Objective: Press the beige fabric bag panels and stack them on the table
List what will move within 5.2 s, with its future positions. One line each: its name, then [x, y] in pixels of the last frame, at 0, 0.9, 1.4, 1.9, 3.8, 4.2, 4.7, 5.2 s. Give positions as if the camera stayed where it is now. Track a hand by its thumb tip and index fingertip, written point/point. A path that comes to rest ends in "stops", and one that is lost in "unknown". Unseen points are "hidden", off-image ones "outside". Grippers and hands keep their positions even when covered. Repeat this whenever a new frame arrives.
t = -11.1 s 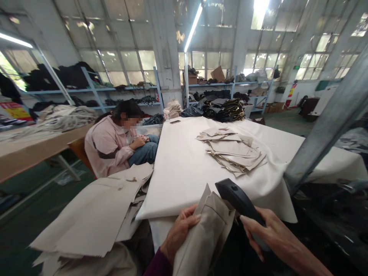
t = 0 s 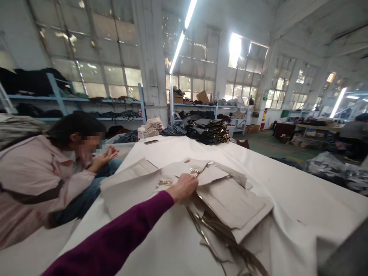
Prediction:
beige bag panel with metal clasps: [161, 188] outside [146, 249] [138, 253] outside stops

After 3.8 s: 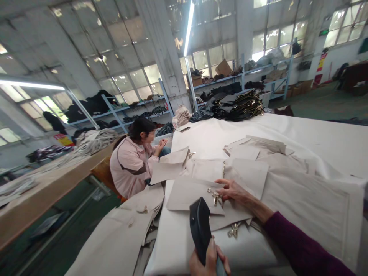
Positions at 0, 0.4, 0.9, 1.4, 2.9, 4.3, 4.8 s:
black handheld pressing tool: [202, 230] [204, 228] [204, 227] [208, 218] [194, 227] [187, 254] hidden
beige bag panel with metal clasps: [195, 195] [195, 195] [195, 195] [195, 195] [195, 195] [190, 197] [193, 187]
left hand: [217, 233]/[221, 254] [217, 230]/[221, 253] [216, 230]/[222, 252] [219, 220]/[224, 241] [203, 226]/[211, 248] [199, 256]/outside unknown
right hand: [217, 190]/[214, 183] [219, 192]/[209, 187] [215, 191]/[217, 195] [213, 191]/[217, 191] [219, 191]/[214, 192] [220, 205]/[204, 202] [214, 185]/[209, 190]

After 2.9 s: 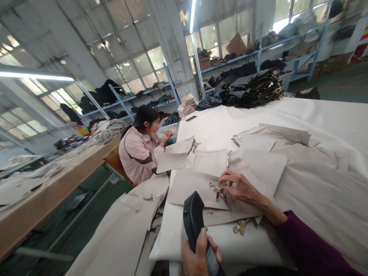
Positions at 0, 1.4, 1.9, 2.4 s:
black handheld pressing tool: [195, 223] [187, 250] hidden hidden
beige bag panel with metal clasps: [197, 189] [193, 191] [195, 180] [194, 190]
left hand: [205, 223]/[213, 246] [200, 255]/outside unknown
right hand: [224, 185]/[219, 186] [226, 200]/[208, 196] [219, 179]/[213, 183] [219, 184]/[223, 188]

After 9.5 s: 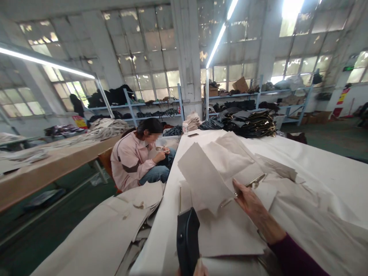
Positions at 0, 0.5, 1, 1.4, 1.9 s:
black handheld pressing tool: hidden outside [193, 250] [204, 230] [204, 215]
beige bag panel with metal clasps: [206, 178] [200, 198] [199, 186] [194, 191] [193, 190]
right hand: [232, 177]/[229, 175] [227, 211]/[215, 198] [213, 186]/[216, 188] [213, 194]/[221, 201] [218, 196]/[229, 204]

